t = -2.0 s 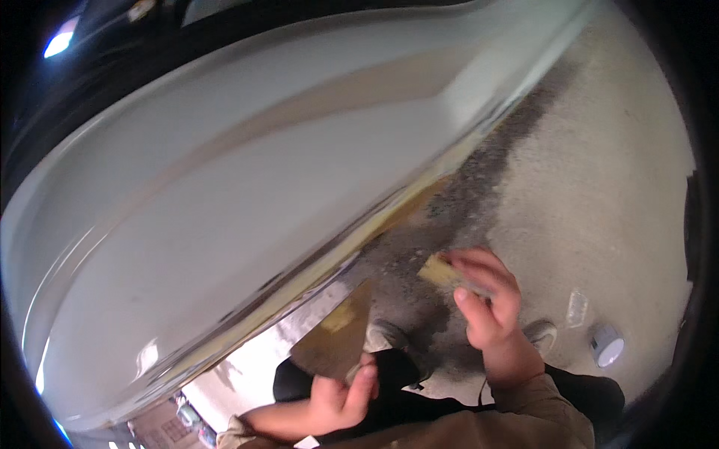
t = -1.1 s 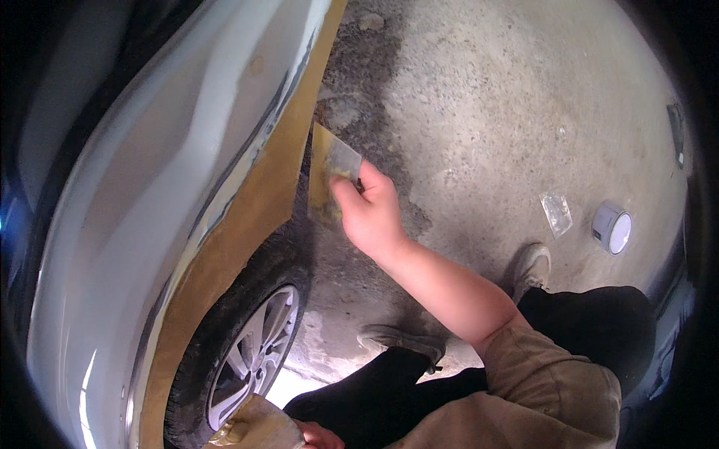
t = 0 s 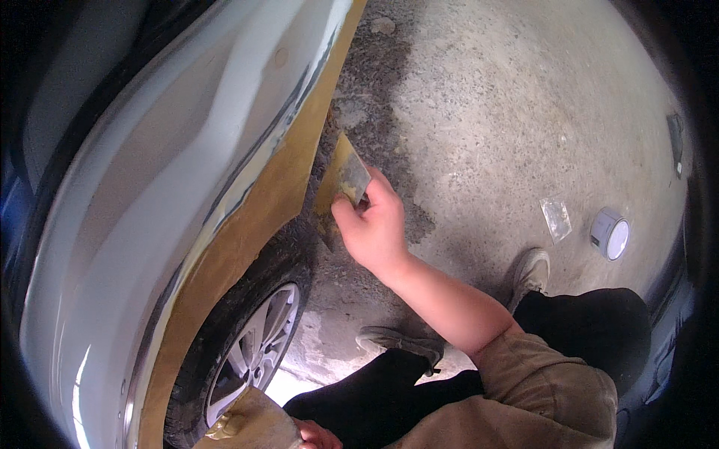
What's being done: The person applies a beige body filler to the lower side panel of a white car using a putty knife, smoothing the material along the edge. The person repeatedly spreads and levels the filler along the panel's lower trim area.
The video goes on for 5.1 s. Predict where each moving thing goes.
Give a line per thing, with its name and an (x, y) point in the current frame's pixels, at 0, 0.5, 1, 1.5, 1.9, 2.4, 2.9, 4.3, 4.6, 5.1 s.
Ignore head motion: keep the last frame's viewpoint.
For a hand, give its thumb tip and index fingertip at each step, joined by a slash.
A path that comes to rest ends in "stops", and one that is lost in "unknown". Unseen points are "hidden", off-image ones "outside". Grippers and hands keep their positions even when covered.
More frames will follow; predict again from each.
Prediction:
rectangular metal filler spreader: (342, 184) (360, 266) (303, 375) (380, 243) (355, 177) (333, 176) (328, 180) (311, 204) (331, 204) (312, 211)
wide triangular putty knife: (257, 425) (274, 403) (278, 402) (258, 404) (246, 422) stops
left hand: (307, 444)/(302, 445) (314, 423)/(329, 429) (328, 420)/(309, 393) (307, 417)/(314, 420) (305, 435)/(304, 441) (298, 436)/(296, 428) stops
right hand: (340, 195)/(339, 160) (368, 284)/(346, 264) (315, 413)/(288, 413) (397, 262)/(381, 230) (360, 178)/(355, 160) (334, 183)/(331, 165) (320, 192)/(319, 153) (311, 227)/(309, 180) (333, 218)/(328, 198) (310, 232)/(307, 190)

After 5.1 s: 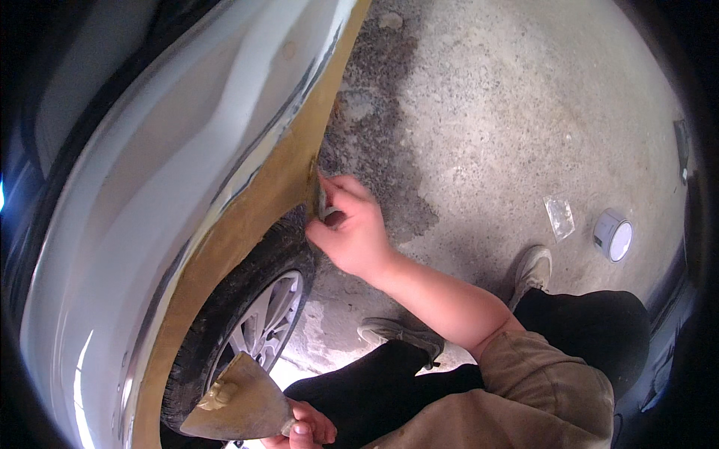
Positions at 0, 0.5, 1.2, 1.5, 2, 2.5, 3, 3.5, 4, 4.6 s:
rectangular metal filler spreader: (316, 200) (326, 204) (322, 220) (319, 219) (309, 241) (368, 383) (407, 322) (415, 118) (354, 116) (331, 157)
wide triangular putty knife: (240, 405) (239, 406) (238, 404) (237, 405) (238, 406) (328, 396) (335, 374) (304, 405) (274, 412) (270, 420)
left hand: (298, 419)/(297, 410) (301, 421)/(301, 414) (299, 421)/(298, 411) (299, 423)/(296, 422) (295, 422)/(299, 427) (313, 424)/(348, 395) (321, 410)/(351, 389) (286, 429)/(314, 392) (277, 431)/(299, 403) (266, 431)/(301, 417)
right hand: (314, 220)/(312, 180) (327, 220)/(323, 193) (320, 233)/(319, 205) (320, 233)/(317, 207) (311, 259)/(303, 217) (382, 388)/(333, 387) (394, 337)/(365, 312) (423, 120)/(418, 108) (356, 124)/(348, 95) (348, 179)/(326, 149)

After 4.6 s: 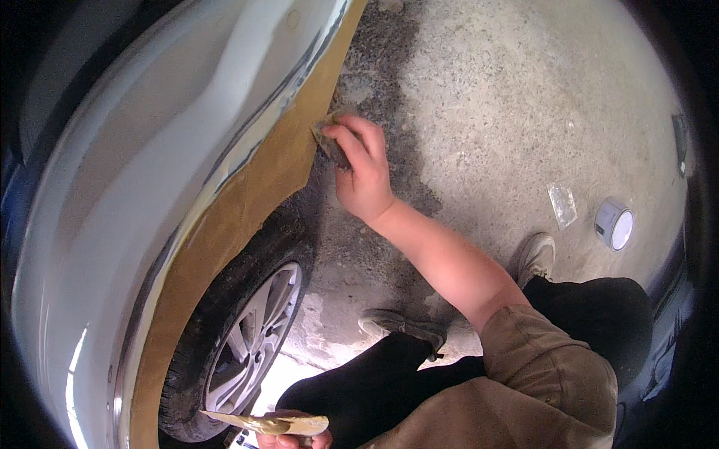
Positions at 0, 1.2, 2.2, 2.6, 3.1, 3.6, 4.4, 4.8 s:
rectangular metal filler spreader: (331, 139) (381, 386) (323, 202) (303, 217) (400, 424) (340, 230) (299, 211) (290, 216)
wide triangular putty knife: (275, 424) (327, 377) (315, 445) (317, 442) (321, 411) outside outside outside
left hand: (273, 438)/(308, 418) (321, 403)/(348, 407) outside/(333, 435) (345, 448)/(333, 438) (325, 435)/(345, 418) outside/(310, 437) outside/(300, 441) outside
right hand: (350, 163)/(328, 131) (396, 400)/(361, 394) (336, 208)/(339, 191) (322, 223)/(317, 201) (445, 437)/(445, 446) (349, 225)/(337, 213) (308, 202)/(297, 189) (302, 211)/(285, 186)

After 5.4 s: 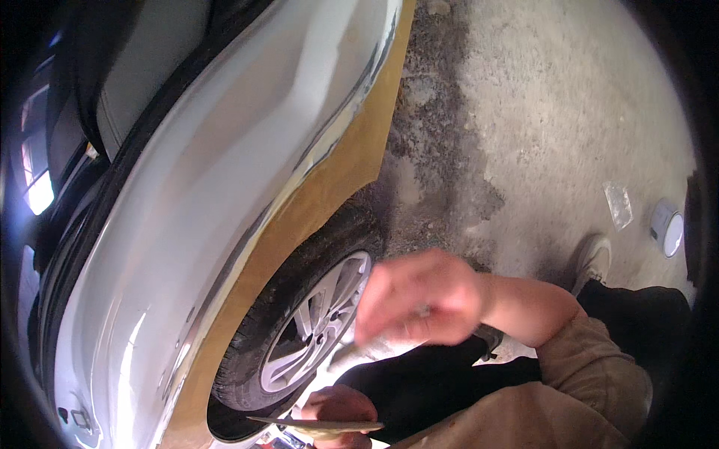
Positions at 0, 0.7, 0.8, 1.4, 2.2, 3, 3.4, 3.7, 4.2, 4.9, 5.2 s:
rectangular metal filler spreader: (365, 348) (439, 346) (452, 320) (380, 229) (411, 143) (465, 184) (394, 295) (378, 300) (393, 331) (460, 169) (263, 354)
wide triangular putty knife: (320, 427) (390, 375) (406, 364) (337, 374) (315, 327) (359, 308) (344, 318) (347, 325) (365, 314) (446, 403) (464, 435)
left hand: (330, 408)/(356, 407) (367, 409)/(414, 395) (377, 395)/(420, 386) (331, 396)/(367, 381) (320, 348)/(342, 358) (400, 332)/(409, 332) (387, 338)/(382, 322) (394, 341)/(383, 321) (396, 339)/(397, 329) (439, 415)/(428, 396) (445, 440)/(447, 431)
right hand: (384, 335)/(364, 332) (387, 323)/(402, 335) (394, 292)/(406, 309) (396, 183)/(372, 198) (423, 128)/(418, 124) (463, 228)/(476, 198) (398, 347)/(369, 353) (385, 349)/(347, 347) (424, 330)/(381, 328) (454, 202)/(423, 165) (303, 369)/(246, 374)

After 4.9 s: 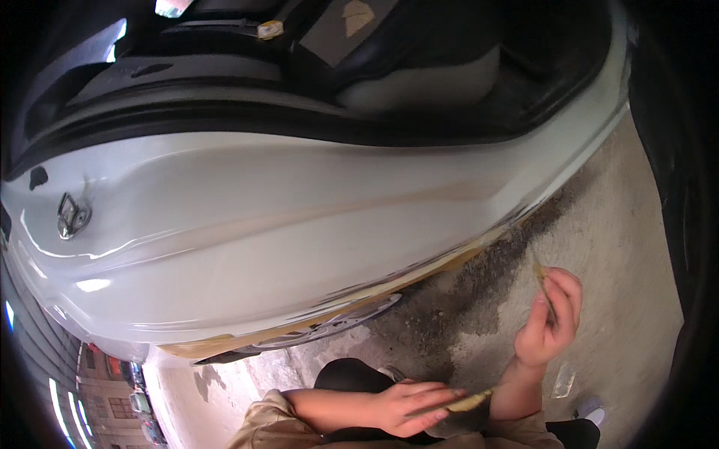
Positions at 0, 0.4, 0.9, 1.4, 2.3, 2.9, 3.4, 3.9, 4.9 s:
rectangular metal filler spreader: (545, 291) (449, 312) (405, 321) (384, 314) (408, 310) (407, 319) (403, 304) (397, 324) (342, 332)
wide triangular putty knife: (455, 404) (454, 431) (362, 426) (359, 416) (352, 422) (344, 422) (328, 422) (333, 425) (335, 428)
left hand: (437, 416)/(454, 392) (429, 438)/(449, 423) (387, 424)/(381, 410) (390, 420)/(376, 401) (387, 424)/(378, 408) (389, 422)/(379, 407) (378, 422)/(362, 409) (375, 424)/(379, 415) (357, 427)/(374, 421)
right hand: (532, 300)/(540, 282) (442, 333)/(432, 318) (406, 352)/(377, 330) (385, 347)/(362, 318) (413, 337)/(392, 312) (412, 348)/(390, 324) (406, 333)/(391, 308) (397, 352)/(377, 328) (344, 373)/(324, 334)

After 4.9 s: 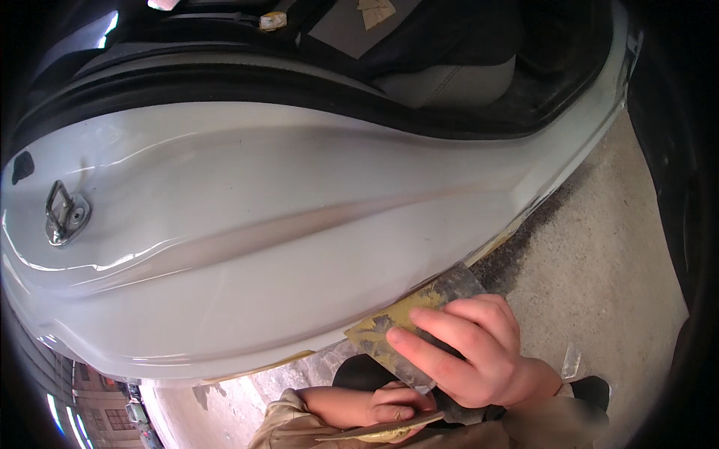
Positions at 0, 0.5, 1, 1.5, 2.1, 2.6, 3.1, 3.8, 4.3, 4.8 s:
rectangular metal filler spreader: (418, 327) (454, 322) (478, 281) (485, 284) (486, 270) (494, 257) (504, 260) (511, 256) (507, 244) (520, 232)
wide triangular putty knife: (383, 429) (380, 430) (398, 424) (385, 414) (383, 419) (387, 414) (401, 410) (390, 407) (381, 408) (397, 405)
left hand: (405, 424)/(424, 415) (406, 420)/(428, 412) (411, 418)/(419, 408) (419, 410)/(427, 395) (411, 408)/(419, 397) (417, 409)/(422, 398) (431, 405)/(432, 398) (425, 412)/(427, 409) (413, 408)/(419, 402) (417, 412)/(427, 401)
right hand: (421, 369)/(401, 332) (453, 351)/(434, 334) (478, 308)/(469, 288) (485, 306)/(479, 288) (486, 294)/(479, 276) (495, 279)/(489, 263) (505, 281)/(499, 265) (513, 272)/(505, 259) (514, 264)/(503, 247) (525, 253)/(515, 235)

